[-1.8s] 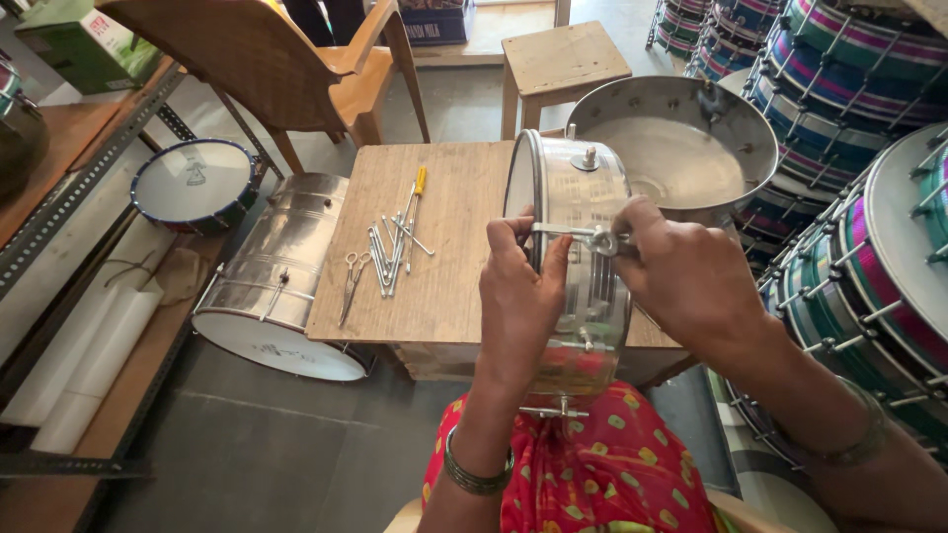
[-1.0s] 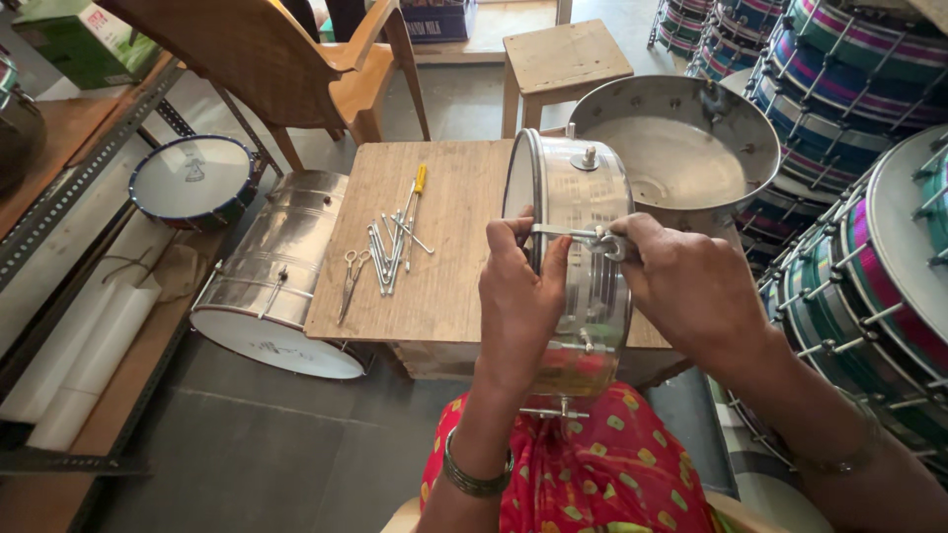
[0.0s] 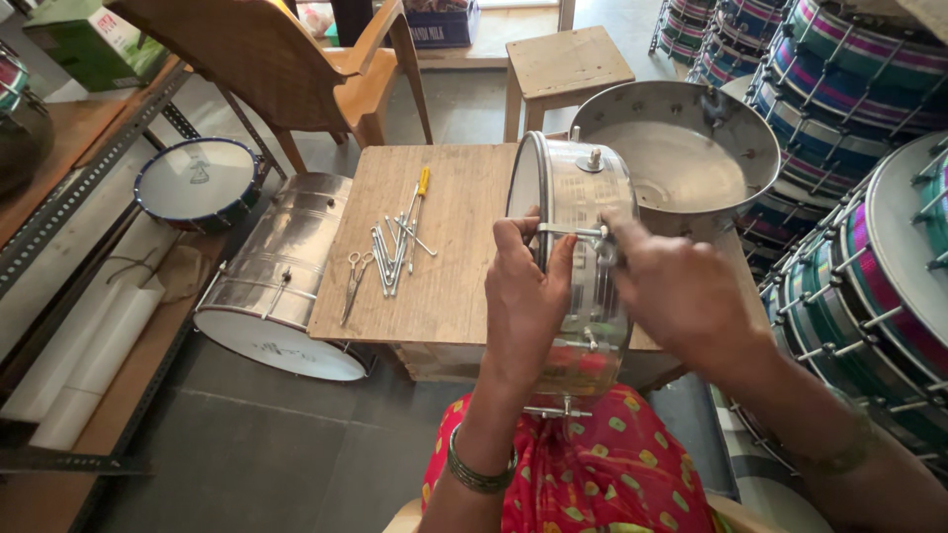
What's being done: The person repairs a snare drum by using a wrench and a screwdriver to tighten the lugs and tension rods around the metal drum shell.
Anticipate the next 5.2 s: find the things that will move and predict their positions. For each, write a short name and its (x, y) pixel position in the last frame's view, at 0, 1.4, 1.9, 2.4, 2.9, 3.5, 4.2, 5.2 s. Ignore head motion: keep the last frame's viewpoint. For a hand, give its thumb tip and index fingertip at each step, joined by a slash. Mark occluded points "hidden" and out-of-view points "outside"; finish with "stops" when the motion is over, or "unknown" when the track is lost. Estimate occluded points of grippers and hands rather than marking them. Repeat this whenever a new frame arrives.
steel snare drum: (573, 266) (563, 273) (562, 274) (557, 276) (559, 272) (557, 272) (554, 274) (547, 277)
open-ended steel wrench: hidden (623, 248) (619, 239) (646, 217) (691, 177) (672, 188) (663, 187) hidden
hooked metal tension rod: (572, 230) (562, 224) (560, 221) (607, 215) (611, 199) (600, 197) (588, 199) (591, 230)
left hand: (570, 237)/(531, 227) (546, 229)/(519, 237) (549, 230)/(516, 226) (539, 230)/(526, 214) (541, 227)/(539, 214) (527, 227)/(528, 214) (517, 251)/(546, 214) (512, 243)/(539, 214)
right hand: (617, 270)/(620, 210) (606, 247)/(610, 216) (603, 248)/(600, 215) (641, 225)/(642, 193) (647, 189)/(649, 171) (628, 189)/(630, 172) (620, 184)/(616, 171) (617, 247)/(619, 222)

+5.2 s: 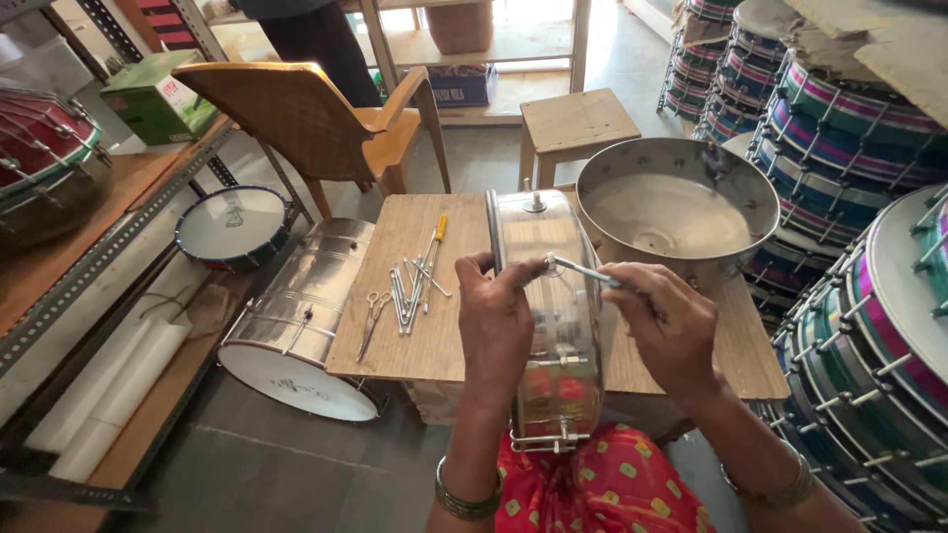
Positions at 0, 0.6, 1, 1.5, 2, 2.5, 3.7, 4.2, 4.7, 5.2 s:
steel snare drum: (548, 314) (564, 307) (558, 308) (549, 294) (552, 296) (545, 306) (558, 328) (554, 323) (549, 318) (554, 328)
open-ended steel wrench: hidden hidden hidden hidden hidden hidden (735, 302) (632, 272) (628, 286) (673, 329)
hooked metal tension rod: (584, 271) (642, 275) (675, 278) (698, 346) (655, 337) (655, 337) hidden hidden hidden hidden
hooked metal tension rod: (557, 361) (553, 347) (552, 340) (548, 324) (549, 326) (545, 342) (552, 314) (545, 305) (541, 300) (549, 313)
left hand: (516, 283)/(539, 257) (569, 318)/(557, 310) (572, 352)/(540, 333) (560, 348)/(527, 331) (555, 353)/(532, 335) (531, 351)/(522, 340) (572, 317)/(566, 307) stops
right hand: (610, 287)/(612, 264) (523, 252)/(534, 234) (673, 234)/(675, 232) (718, 316)/(718, 329) (672, 337)/(676, 339) (621, 393)/(623, 390) (754, 270)/(768, 257) (631, 236)/(634, 220) (633, 261)/(640, 247) (688, 318)/(716, 292)

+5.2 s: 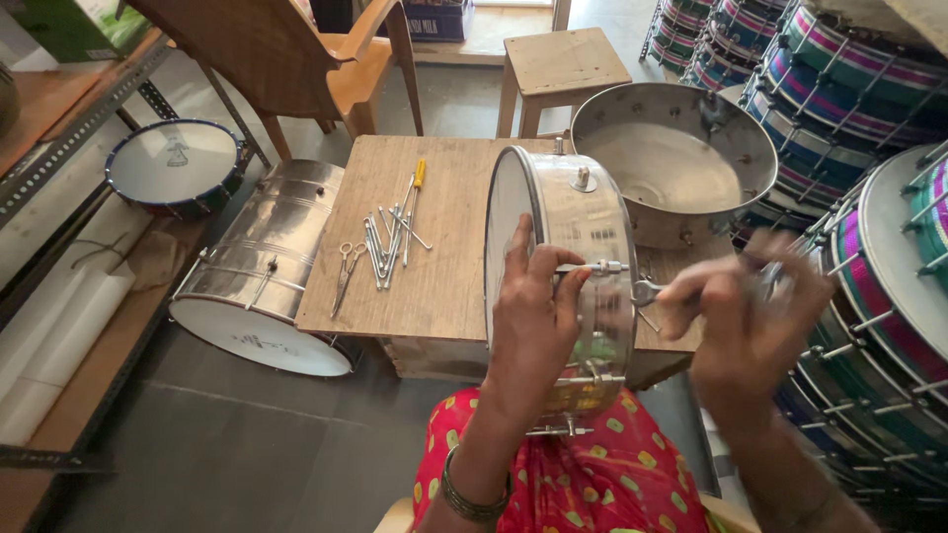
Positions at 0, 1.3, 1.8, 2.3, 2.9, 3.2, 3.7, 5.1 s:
open-ended steel wrench: (702, 289) (705, 258) (634, 200) (628, 292) (656, 298) (646, 294) (685, 254) (615, 208)
hooked metal tension rod: (588, 268) (585, 269) (586, 268) (585, 265) (570, 292) (567, 281) (575, 270) (590, 269)
left hand: (581, 268)/(573, 259) (581, 271)/(568, 260) (582, 269)/(570, 259) (580, 266)/(570, 255) (577, 291)/(522, 258) (579, 283)/(524, 266) (575, 273)/(545, 239) (585, 273)/(579, 258)
right hand: (721, 277)/(757, 248) (724, 228)/(749, 187) (619, 160)/(606, 139) (631, 320)/(649, 345) (621, 294)/(612, 273) (618, 288)/(617, 267) (657, 254)/(648, 243) (584, 166)/(593, 169)

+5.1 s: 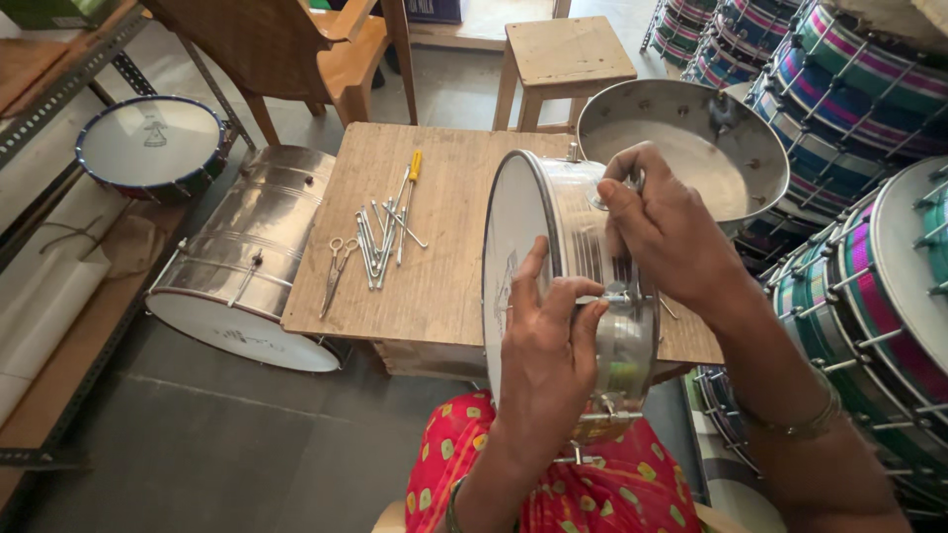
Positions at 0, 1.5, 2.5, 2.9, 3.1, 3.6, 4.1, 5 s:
steel snare drum: (572, 296) (581, 310) (579, 313) (578, 313) (581, 313) (584, 314) (577, 308) (573, 309)
open-ended steel wrench: (635, 230) (655, 331) (656, 317) (654, 326) (645, 324) (655, 377) (650, 371) (655, 334)
hooked metal tension rod: (607, 298) (603, 295) (583, 296) (575, 295) (573, 295) (582, 297) (573, 294) (577, 291)
left hand: (601, 302)/(595, 285) (590, 297)/(585, 283) (584, 341)/(525, 277) (572, 337)/(524, 278) stops
right hand: (603, 182)/(612, 184) (654, 357)/(665, 378) (628, 313)/(632, 286) (627, 313)/(628, 278) (618, 314)/(633, 287) (638, 364)/(633, 300) (621, 364)/(630, 287) (629, 323)/(636, 289)

